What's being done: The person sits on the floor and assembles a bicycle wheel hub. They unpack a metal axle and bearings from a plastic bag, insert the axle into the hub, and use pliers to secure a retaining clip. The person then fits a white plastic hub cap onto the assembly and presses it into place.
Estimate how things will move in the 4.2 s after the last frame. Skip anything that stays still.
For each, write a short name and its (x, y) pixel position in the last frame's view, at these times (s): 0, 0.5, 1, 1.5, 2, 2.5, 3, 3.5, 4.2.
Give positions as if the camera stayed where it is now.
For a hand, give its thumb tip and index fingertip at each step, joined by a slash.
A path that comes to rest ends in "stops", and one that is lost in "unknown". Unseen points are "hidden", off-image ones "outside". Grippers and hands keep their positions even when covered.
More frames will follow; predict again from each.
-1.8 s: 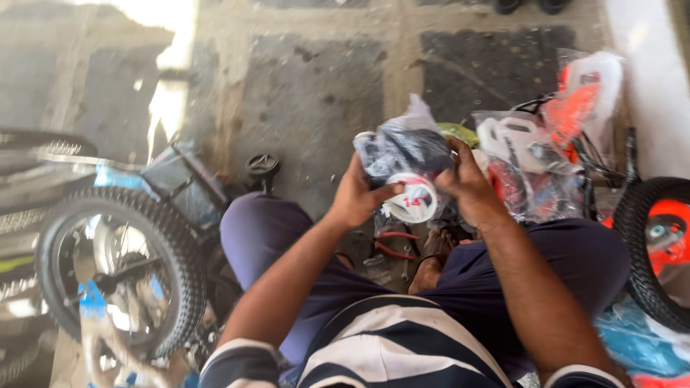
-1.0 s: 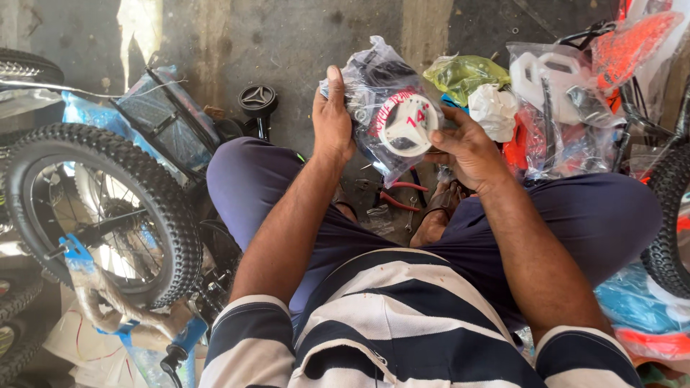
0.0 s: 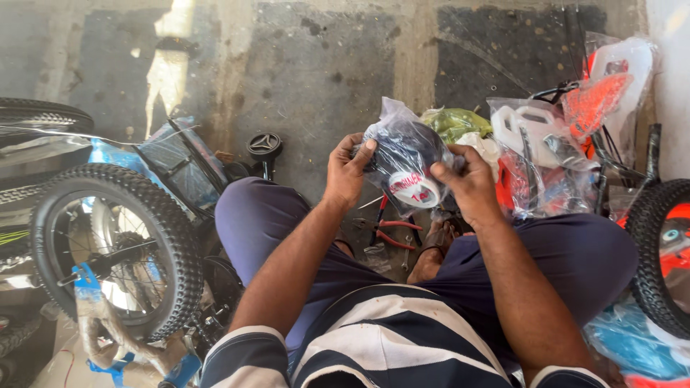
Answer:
large clear plastic bag with red print: (408, 157) (409, 178) (395, 194) (422, 192) (387, 230) (364, 220) (392, 186) (415, 185) (398, 191)
left hand: (372, 143)/(375, 138) (377, 154)/(382, 152) (380, 156)/(381, 149) (406, 184)/(406, 182) (413, 186)/(404, 184) (396, 249)/(394, 248) (393, 189)/(379, 187) (404, 210)/(393, 198) (395, 201)/(393, 201)
right hand: (436, 167)/(441, 151) (452, 154)/(450, 160) (415, 194)/(415, 192) (434, 170)/(433, 168) (432, 171)/(436, 165) (433, 166)/(439, 162) (392, 203)/(408, 198) (422, 172)/(419, 189) (396, 205)/(399, 191)

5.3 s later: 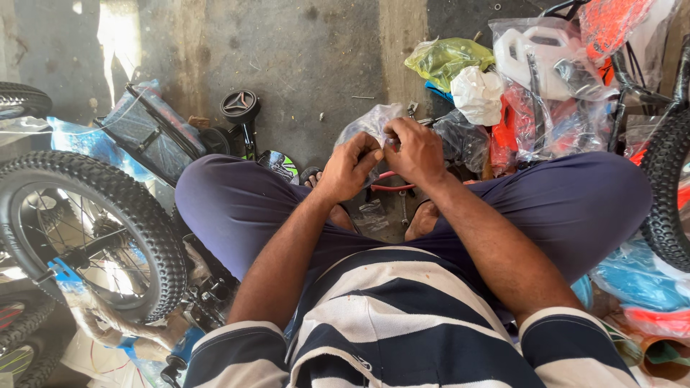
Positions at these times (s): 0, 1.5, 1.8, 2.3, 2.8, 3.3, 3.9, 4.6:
large clear plastic bag with red print: (369, 131) (397, 140) (374, 141) (390, 135) (372, 143) (365, 146) (336, 113) (345, 102)
left hand: (380, 154)/(375, 151) (374, 140)/(365, 140) (375, 134)/(367, 135) (370, 129)/(362, 129) (352, 109)/(344, 114) (359, 110)/(353, 110) (362, 108)/(354, 108) (351, 106)/(342, 106)
right hand: (383, 142)/(388, 130) (431, 116)/(431, 112) (420, 109)/(419, 111) (378, 160)/(372, 153) (373, 163)/(374, 161) (387, 166)/(385, 164) (362, 123)/(375, 120) (433, 103)/(439, 97)

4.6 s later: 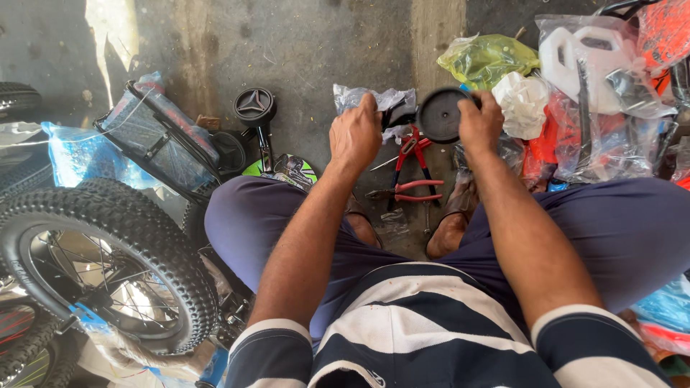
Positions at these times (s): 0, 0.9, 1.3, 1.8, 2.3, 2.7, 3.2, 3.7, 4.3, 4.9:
large clear plastic bag with red print: (372, 108) (417, 120) (418, 113) (372, 101) (376, 91) (394, 101) (207, 228) outside hidden hidden
black plastic training wheel: (442, 114) hidden hidden (427, 138) stops
black plastic training wheel: hidden (394, 122) (395, 106) (378, 72) stops
black metal bracket with axle bolt: (399, 119) hidden hidden (400, 139) (392, 141) (370, 144) stops
left hand: (379, 113)/(369, 112) (375, 93)/(356, 75) (375, 114)/(371, 110) (353, 103)/(349, 101) (351, 93)/(346, 86) (334, 102)/(298, 67) (188, 256)/(183, 253) (31, 383)/outside (60, 303)/(34, 319) (298, 15)/(297, 10)
right hand: (464, 102)/(470, 95) (425, 107)/(413, 104) (422, 111)/(414, 111) (430, 130)/(430, 129) (429, 127)/(433, 125) (431, 87)/(400, 88) (405, 105)/(402, 92) (379, 136)/(383, 125) (414, 136)/(420, 127) (420, 138)/(427, 124)

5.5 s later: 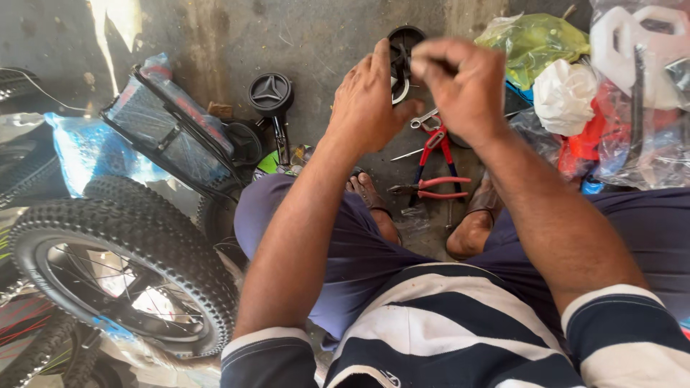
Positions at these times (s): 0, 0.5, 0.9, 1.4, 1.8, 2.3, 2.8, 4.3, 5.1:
black plastic training wheel: (461, 136) (463, 114) (442, 118) (412, 139) (388, 155) stops
black metal bracket with axle bolt: (399, 71) (350, 16) (315, 4) (305, 25) (342, 34) (426, 84) (423, 79) (465, 109) (437, 88)
left hand: (415, 92)/(382, 34) (387, 13)/(374, 7) (346, 0)/outside outside (377, 6)/(366, 10) (471, 103)/(465, 100) (474, 69)/(479, 87) (476, 120)/(464, 111) (475, 102)/(458, 102)
right hand: (415, 62)/(414, 55) (447, 127)/(472, 83) (434, 150)/(455, 95) (342, 107)/(343, 84) (371, 68)/(365, 68) (478, 110)/(474, 92) (494, 110)/(495, 101) (490, 102)/(507, 91) (494, 86)/(484, 100)

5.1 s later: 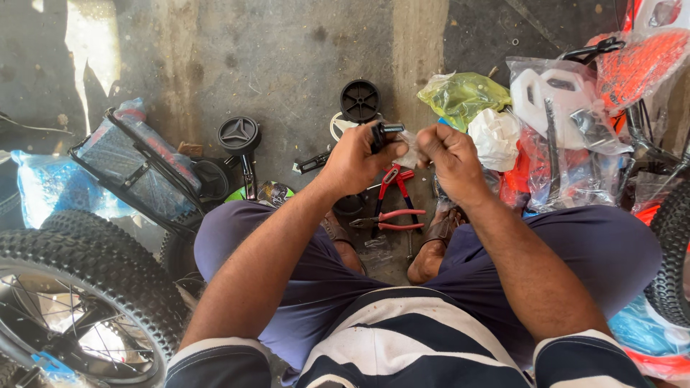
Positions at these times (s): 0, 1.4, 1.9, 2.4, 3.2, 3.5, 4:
black metal bracket with axle bolt: (378, 137) (373, 131) (380, 133) (341, 97) (342, 93) (350, 97) (356, 97)
small clear hardware packet: (408, 149) (406, 140) (404, 151) (280, 141) stops
left hand: (406, 147)/(394, 148) (394, 142)/(386, 138) (393, 144)/(375, 135) (356, 104)/(335, 80) (350, 107)/(335, 84) (353, 109)/(339, 88) (352, 119)/(344, 98)
right hand: (424, 135)/(419, 147) (427, 136)/(417, 137) (427, 132)/(400, 140) (399, 140)/(394, 137) (394, 133)/(392, 127) (391, 127)/(388, 124) (394, 113)/(398, 105)

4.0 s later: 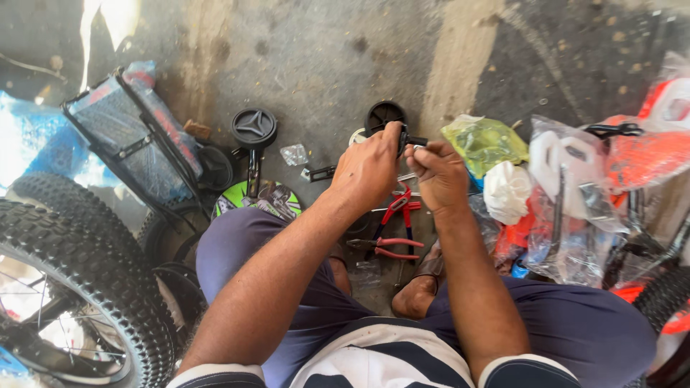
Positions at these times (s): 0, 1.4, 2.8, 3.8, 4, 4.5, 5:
black plastic training wheel: (360, 222) (450, 183) (456, 196) (434, 191) (434, 191) (431, 179) (415, 156)
black metal bracket with axle bolt: (403, 140) (426, 148) hidden hidden hidden (325, 187) (316, 173)
small metal washer: hidden hidden hidden (445, 188) (438, 192) (429, 180) (417, 160)
left hand: (394, 160)/(391, 137) (409, 158)/(416, 142) (429, 198)/(441, 171) (423, 203)/(421, 165) (423, 201)/(423, 158) (421, 181)/(415, 153) (409, 162)/(401, 130)
right hand: (424, 156)/(429, 149) (451, 210)/(446, 167) (487, 201)/(447, 195) (448, 192)/(451, 187) (439, 204)/(444, 195) (452, 177)/(455, 167) (409, 170)/(418, 162)

